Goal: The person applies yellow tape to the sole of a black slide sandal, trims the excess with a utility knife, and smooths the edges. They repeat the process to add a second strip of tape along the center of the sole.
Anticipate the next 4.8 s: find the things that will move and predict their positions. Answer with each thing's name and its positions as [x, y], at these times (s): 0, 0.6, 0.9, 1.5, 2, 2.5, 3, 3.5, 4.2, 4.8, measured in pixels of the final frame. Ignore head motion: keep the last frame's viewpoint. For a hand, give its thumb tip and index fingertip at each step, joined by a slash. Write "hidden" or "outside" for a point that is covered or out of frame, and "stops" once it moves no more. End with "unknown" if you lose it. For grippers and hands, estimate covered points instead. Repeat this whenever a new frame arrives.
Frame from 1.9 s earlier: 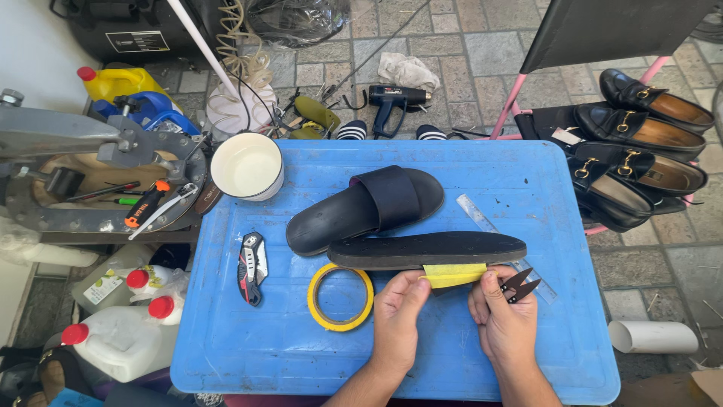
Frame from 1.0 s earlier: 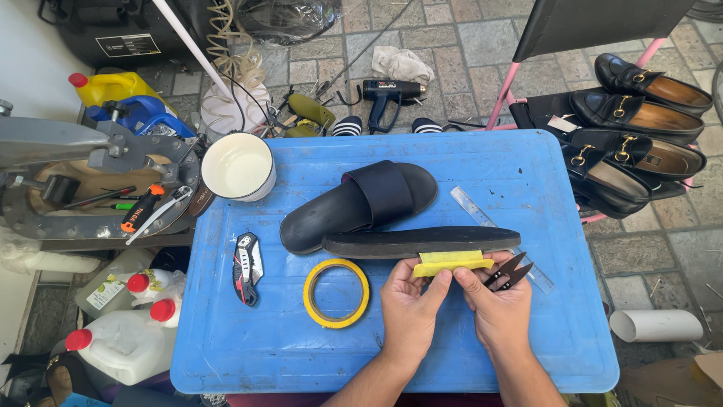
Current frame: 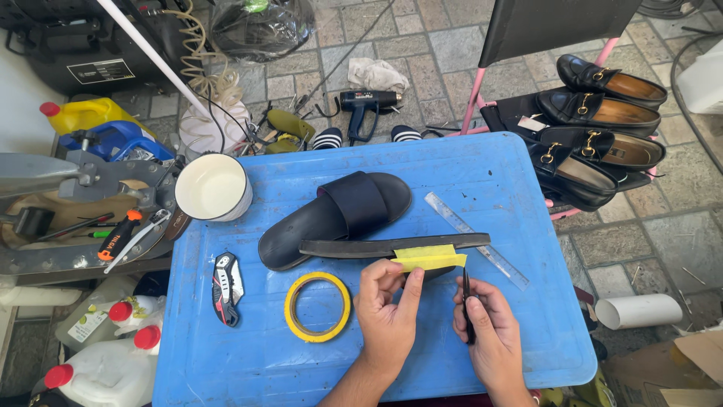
black slide sandal with yellow tape: [396, 248] [394, 248] [393, 251] [393, 249] [395, 250] [393, 249] [395, 249] [395, 250] [398, 251] [407, 273]
black thread snips: [468, 303] [464, 288] [462, 286] [463, 281] [463, 282] [510, 282] [485, 284] [487, 281] [487, 269] [484, 275]
left hand: [421, 274]/[400, 268] [422, 278]/[416, 275] [422, 279]/[412, 281] [423, 280]/[412, 284] [424, 280]/[412, 285] [422, 279]/[411, 284] [424, 280]/[412, 286] [424, 281]/[413, 286] [420, 309]/[406, 287] [481, 257]/[493, 253]
right hand: [473, 300]/[462, 281] [468, 280]/[458, 264] [466, 275]/[457, 260] [466, 274]/[457, 260] [467, 274]/[459, 261] [484, 275]/[483, 264] [453, 267]/[457, 257] [455, 265]/[459, 254] [455, 265]/[454, 255] [453, 269]/[456, 259]

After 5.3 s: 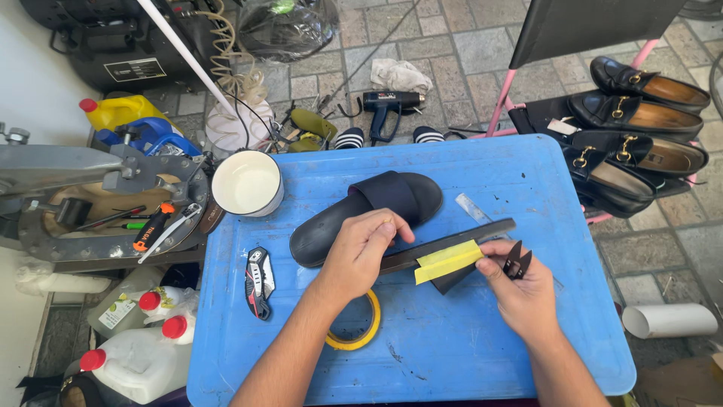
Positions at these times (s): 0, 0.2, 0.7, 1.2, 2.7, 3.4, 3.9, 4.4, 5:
black slide sandal with yellow tape: [429, 253] [428, 246] [415, 248] [414, 247] [416, 248] stops
black thread snips: [516, 262] [520, 267] [447, 320] [450, 312] [455, 311] [469, 288] [462, 284] [468, 277] [492, 244]
left hand: [393, 226]/[404, 237] [387, 245]/[399, 246] [371, 258]/[374, 262] [406, 279]/[394, 277] [395, 276]/[381, 274] [388, 255]/[378, 257] [387, 256]/[377, 256] [386, 254]/[376, 256] [377, 238]/[371, 249]
right hand: [483, 260]/[484, 246] [486, 265]/[494, 248] [454, 314]/[441, 306] [461, 313]/[461, 316] [450, 321]/[467, 298] [419, 276]/[475, 245] [420, 277]/[478, 243] [416, 271]/[476, 241] [470, 241]/[470, 239]

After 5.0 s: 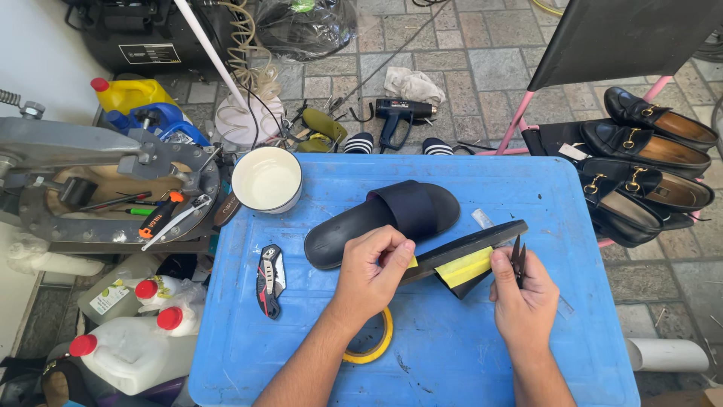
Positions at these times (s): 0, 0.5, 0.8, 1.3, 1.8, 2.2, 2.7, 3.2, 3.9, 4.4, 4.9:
black slide sandal with yellow tape: [445, 256] [443, 255] [442, 255] [440, 253] [397, 259] [386, 257] [373, 269] [392, 259] stops
yellow tape roll: [364, 332] [364, 332] [364, 332] [364, 332] [364, 332] [364, 332] [364, 332] [364, 332] [364, 332] [443, 352] [492, 318]
black thread snips: [519, 261] [523, 268] [522, 269] [508, 265] [464, 269] [451, 271] [537, 253] [458, 195] [536, 226] [507, 347] [546, 322]
left hand: [412, 246]/[404, 257] [312, 249]/[310, 226] [269, 269]/[269, 254] [394, 384]/[400, 367] [318, 385]/[327, 369] [279, 360]/[288, 343] [330, 298]/[304, 260] [331, 283]/[319, 257] [329, 373]/[347, 335] [414, 372]/[415, 358] [446, 332]/[445, 308]
right hand: [497, 257]/[496, 255] [497, 265]/[498, 248] [490, 267]/[498, 258] [490, 264]/[489, 264] [444, 269]/[446, 267] [426, 275]/[430, 263] [500, 238]/[501, 247] [446, 187]/[438, 205] [507, 215]/[502, 234] [473, 338]/[468, 333] [512, 324]/[499, 304]

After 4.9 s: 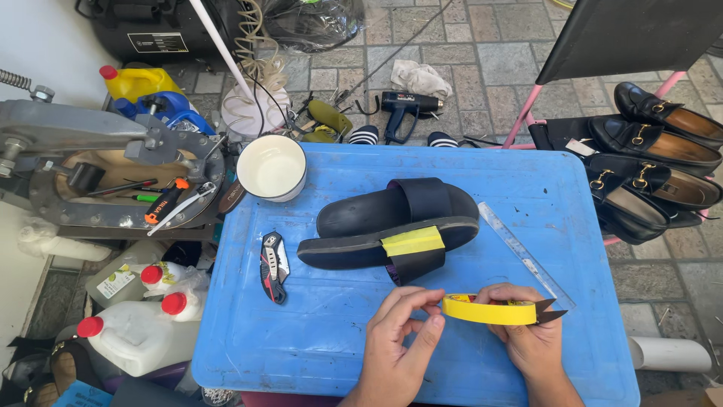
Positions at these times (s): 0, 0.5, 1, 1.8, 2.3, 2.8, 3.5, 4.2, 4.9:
yellow tape roll: [489, 309] [491, 322] [490, 343] [501, 274] [503, 279] [506, 280] [502, 283] [504, 285] [501, 278]
black thread snips: [543, 313] [547, 336] [497, 305] [541, 256] [546, 263] stops
left hand: [441, 319]/[441, 295] [439, 321]/[440, 313] [429, 318]/[431, 315] [389, 270]/[382, 273] [385, 273]/[377, 273] [384, 280]/[378, 276] [380, 279]/[375, 276] [380, 281]/[373, 278] [417, 277]/[406, 235]
right hand: [508, 314]/[497, 294] [500, 319]/[504, 299] [464, 313]/[458, 300] [505, 244]/[506, 256] [499, 277]/[519, 264] [500, 263]/[523, 266] [500, 262]/[521, 267] [502, 264]/[523, 270] [501, 257]/[522, 263]

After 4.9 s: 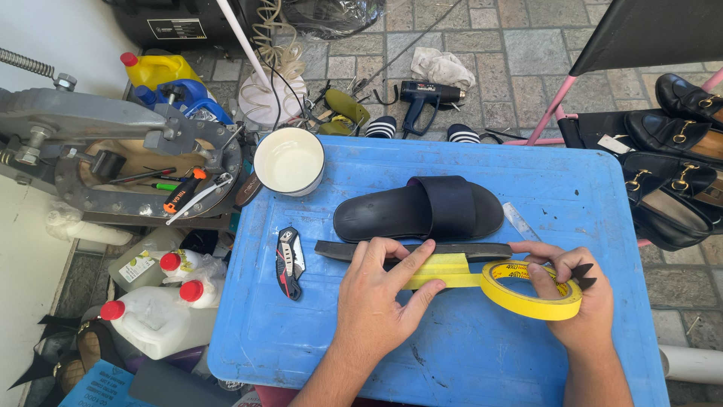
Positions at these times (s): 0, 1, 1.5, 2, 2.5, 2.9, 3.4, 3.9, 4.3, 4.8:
black slide sandal with yellow tape: [415, 253] [416, 253] [417, 252] [416, 251] [426, 266] [428, 266] [422, 265] [420, 267] stops
yellow tape roll: [531, 288] [527, 283] [526, 281] [525, 278] [531, 277] [537, 278] [536, 272] [532, 273] stops
black thread snips: [580, 277] [577, 275] [574, 274] [573, 274] [582, 271] [586, 270] [593, 305] [484, 316] [483, 309] [481, 309]
left hand: [443, 287]/[433, 242] [464, 280]/[434, 242] [420, 278]/[430, 241] [472, 274]/[439, 231] [476, 302]/[507, 272] [505, 296]/[516, 281] [500, 286]/[514, 274] stops
right hand: [533, 266]/[556, 275] [534, 261]/[556, 275] [532, 259]/[554, 275] [533, 257]/[558, 275] [540, 257]/[563, 268] [541, 256]/[567, 263] [560, 307]/[578, 292] [483, 311]/[481, 291] [485, 293]/[485, 279] [489, 291]/[482, 282]

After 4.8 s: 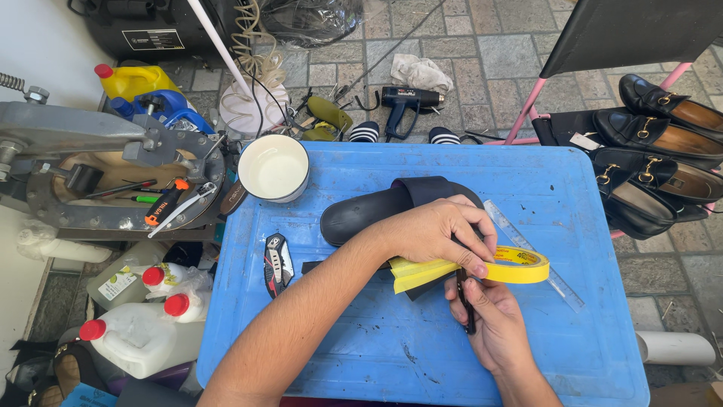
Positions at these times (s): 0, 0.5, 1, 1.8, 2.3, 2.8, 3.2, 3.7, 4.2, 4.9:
black slide sandal with yellow tape: [402, 263] [401, 263] [401, 263] [405, 260] [404, 249] [398, 249] [395, 242] stops
yellow tape roll: [509, 265] [510, 264] [515, 264] [552, 262] [541, 252] stops
black thread snips: [465, 300] [467, 300] [467, 296] [598, 268] [575, 280] [548, 294] [523, 307] [499, 258] [468, 281] [459, 277]
left hand: [478, 277]/[491, 265] [479, 276]/[490, 265] [480, 276]/[493, 265] [459, 252]/[472, 232] [403, 259]/[406, 235] [406, 269]/[403, 231] [404, 268]/[401, 227] [411, 271]/[406, 224] stops
right hand: [472, 281]/[465, 274] [472, 282]/[466, 281] [465, 301]/[465, 285] [572, 261]/[587, 271] [531, 363]/[525, 340] [490, 334]/[506, 313] [475, 288]/[497, 267] [464, 255]/[473, 234] [472, 272]/[456, 262] [463, 275]/[453, 254]

